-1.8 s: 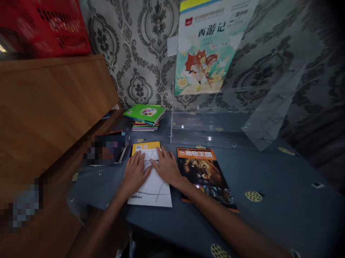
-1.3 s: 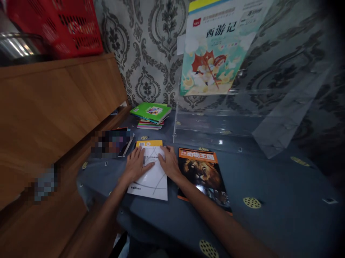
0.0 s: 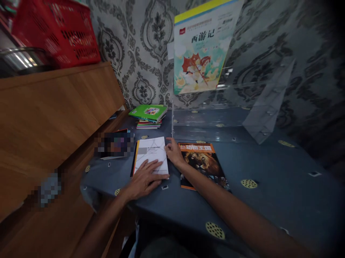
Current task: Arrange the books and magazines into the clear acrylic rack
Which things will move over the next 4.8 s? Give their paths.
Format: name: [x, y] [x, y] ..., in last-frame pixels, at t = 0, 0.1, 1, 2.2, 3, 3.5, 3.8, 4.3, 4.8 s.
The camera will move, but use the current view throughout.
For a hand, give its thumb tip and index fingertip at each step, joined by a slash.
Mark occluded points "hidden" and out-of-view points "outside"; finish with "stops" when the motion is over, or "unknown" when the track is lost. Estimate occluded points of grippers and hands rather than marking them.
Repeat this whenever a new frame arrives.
white booklet with gray lines: [151, 156] [151, 158] [152, 158] [154, 151] [161, 131] [168, 124] [168, 123] [184, 88] [211, 56]
left hand: [160, 182]/[169, 177] [156, 182]/[165, 177] [143, 148]/[144, 142] [141, 142]/[143, 140] [147, 123]/[148, 124] [154, 115]/[156, 116] [155, 114]/[156, 115] [168, 84]/[167, 86] [190, 53]/[186, 59]
right hand: [165, 147]/[164, 139] [165, 147]/[164, 139] [161, 149]/[162, 140] [163, 139]/[163, 145] [172, 127]/[173, 130] [181, 121]/[182, 125] [183, 121]/[183, 126] [203, 94]/[201, 103] unknown

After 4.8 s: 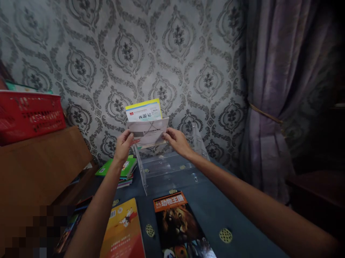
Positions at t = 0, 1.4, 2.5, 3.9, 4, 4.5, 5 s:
white booklet with gray lines: [149, 133] [148, 141] stops
left hand: [136, 133]/[135, 133] [134, 140]/[135, 140] [135, 141]/[134, 141] [132, 161]/[130, 159] [130, 170]/[129, 167] [120, 220]/[118, 211] [122, 221]/[120, 211]

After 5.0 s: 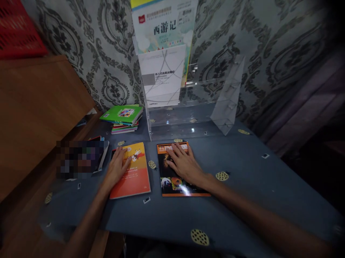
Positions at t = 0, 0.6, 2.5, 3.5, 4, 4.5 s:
orange and yellow book: [130, 170] hidden [191, 167] [192, 171] [186, 171] [179, 168]
lion cover magazine: [181, 169] [186, 171] [265, 191] hidden hidden hidden
right hand: [167, 160]/[166, 150] [169, 164]/[164, 156] [206, 138]/[193, 142] unknown

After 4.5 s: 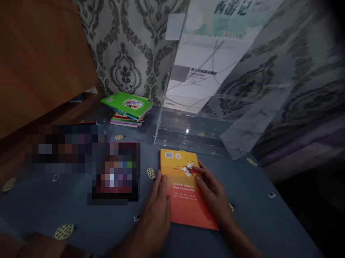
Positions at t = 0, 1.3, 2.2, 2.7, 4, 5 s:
orange and yellow book: [184, 188] [187, 189] [208, 207] [189, 193] [176, 190] [180, 188]
left hand: [166, 196]/[165, 176] [171, 169]/[159, 156] [174, 209]/[166, 180] [171, 191]/[165, 170] [166, 167]/[165, 156] [189, 220]/[199, 208]
right hand: [196, 175]/[191, 169] [201, 179]/[195, 168] [224, 218]/[215, 200] [206, 190]/[195, 176] [183, 164]/[181, 150] [189, 170]/[186, 157]

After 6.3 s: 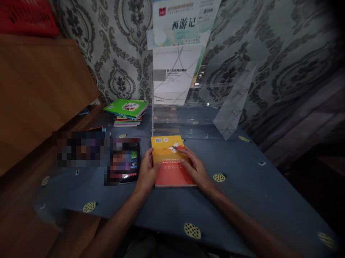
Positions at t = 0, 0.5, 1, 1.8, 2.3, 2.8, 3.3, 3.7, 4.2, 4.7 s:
orange and yellow book: [171, 161] [172, 165] [174, 165] [133, 159] [134, 157] [169, 169] [171, 171] [162, 170] [172, 171] [175, 170]
lion cover magazine: hidden hidden hidden hidden hidden [124, 162] [131, 160] [127, 159] stops
left hand: [160, 163]/[156, 146] [162, 168]/[157, 152] [153, 155]/[145, 147] unknown
right hand: [180, 158]/[176, 150] [181, 162]/[177, 153] [182, 161]/[180, 149] [144, 156]/[142, 146] [144, 156]/[141, 146] [183, 162]/[180, 154] [182, 169]/[178, 166] [171, 167]/[168, 164] [176, 168]/[172, 159] [174, 151]/[173, 141]

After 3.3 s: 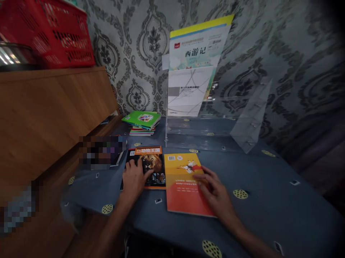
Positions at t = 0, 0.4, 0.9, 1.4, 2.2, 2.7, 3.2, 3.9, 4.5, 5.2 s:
orange and yellow book: [187, 183] [176, 181] [187, 182] [190, 182] stops
lion cover magazine: [147, 168] [142, 166] [139, 166] stops
left hand: [150, 169]/[140, 162] [144, 168]/[140, 161] [175, 170]/[177, 166] [175, 167]/[176, 163] [203, 206]/[218, 207] [204, 217]/[222, 220] [192, 217]/[208, 216] [163, 179]/[166, 173] [173, 187]/[178, 188] [201, 204]/[213, 199]
right hand: [198, 181]/[193, 177] [186, 178]/[183, 175] [192, 179]/[187, 169] [188, 162]/[188, 152] [197, 163]/[192, 152] [196, 164]/[191, 153] [189, 165]/[182, 158] [177, 213]/[162, 211] [202, 220]/[186, 205] [201, 159]/[193, 155]

